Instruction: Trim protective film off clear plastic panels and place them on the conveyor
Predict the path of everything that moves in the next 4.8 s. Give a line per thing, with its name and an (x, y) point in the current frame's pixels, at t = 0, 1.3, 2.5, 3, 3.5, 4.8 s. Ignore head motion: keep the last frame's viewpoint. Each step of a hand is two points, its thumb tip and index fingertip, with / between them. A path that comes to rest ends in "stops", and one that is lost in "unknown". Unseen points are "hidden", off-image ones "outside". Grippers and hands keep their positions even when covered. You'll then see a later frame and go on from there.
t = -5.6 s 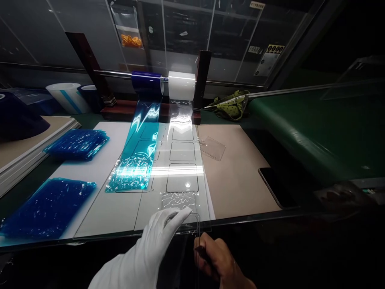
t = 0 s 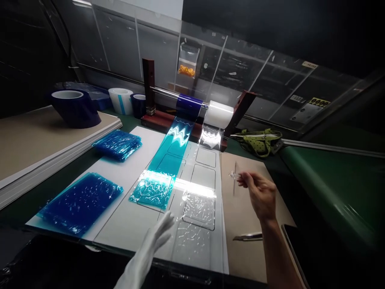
craft knife: (249, 237) (249, 237) (249, 237) (246, 235) outside outside
clear plastic panel: (158, 253) outside hidden hidden outside outside
small clear plastic offcut: (235, 178) outside hidden hidden hidden hidden
left hand: (189, 272)/(171, 210) outside/(201, 262) unknown
right hand: (242, 173)/(236, 177) (236, 279)/outside unknown

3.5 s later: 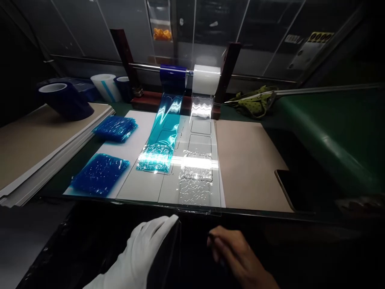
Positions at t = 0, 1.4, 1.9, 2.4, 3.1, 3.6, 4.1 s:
craft knife: (218, 250) (219, 275) (247, 174) stops
red air blow gun: hidden hidden hidden (174, 235) (170, 242) (161, 250) (162, 239)
clear plastic panel: (168, 253) (173, 269) (105, 272) (102, 259) (107, 256) (95, 268) (103, 253)
left hand: (165, 257)/(176, 214) (172, 276)/(176, 223) (102, 267)/(117, 222) (81, 243)/(102, 239) (87, 243)/(104, 240) (87, 256)/(103, 239) (116, 257)/(87, 235)
right hand: (218, 235)/(209, 244) outside/(214, 288) (205, 224)/(201, 218) (185, 249)/(180, 239) (193, 258)/(176, 251) (186, 255)/(169, 250) (186, 250)/(167, 242)

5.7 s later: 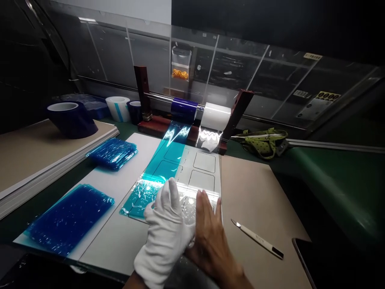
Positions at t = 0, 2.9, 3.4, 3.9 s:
craft knife: (257, 238) (257, 238) (253, 227) (198, 230)
clear plastic panel: (189, 215) (182, 270) stops
blue protective film strip: (159, 170) (153, 195) (151, 192) hidden

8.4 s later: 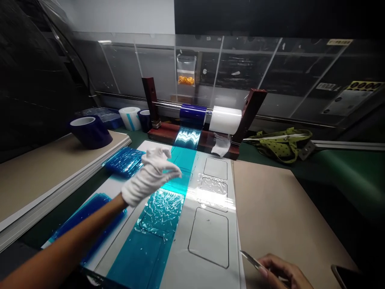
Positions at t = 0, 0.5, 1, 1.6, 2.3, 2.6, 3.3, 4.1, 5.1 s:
craft knife: hidden hidden (194, 243) (164, 228) (169, 276) (156, 286) (180, 262) (164, 284) hidden
blue film-covered panel: (143, 258) (143, 258) (143, 258) (143, 258) (145, 265) (139, 264) (71, 231) (87, 225) (108, 175)
stack of blue film-covered panels: (84, 221) (84, 221) (84, 221) (84, 221) (84, 221) (84, 221) (84, 221) outside (70, 192)

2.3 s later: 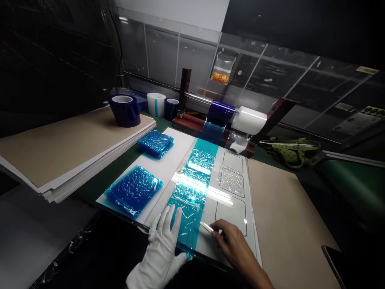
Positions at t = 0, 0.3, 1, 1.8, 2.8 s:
blue film-covered panel: (183, 225) (184, 221) (135, 188) (139, 187) (150, 151)
stack of blue film-covered panels: (134, 191) (134, 191) (134, 191) (135, 196) (148, 159)
left hand: (183, 248)/(180, 209) (174, 238)/(170, 209) (126, 180)/(126, 175) (131, 175)/(129, 180) (140, 146)/(136, 148)
right hand: (213, 230)/(210, 233) (200, 229)/(198, 229) (213, 226)/(213, 225) (147, 205)/(154, 201) (174, 160)/(167, 163)

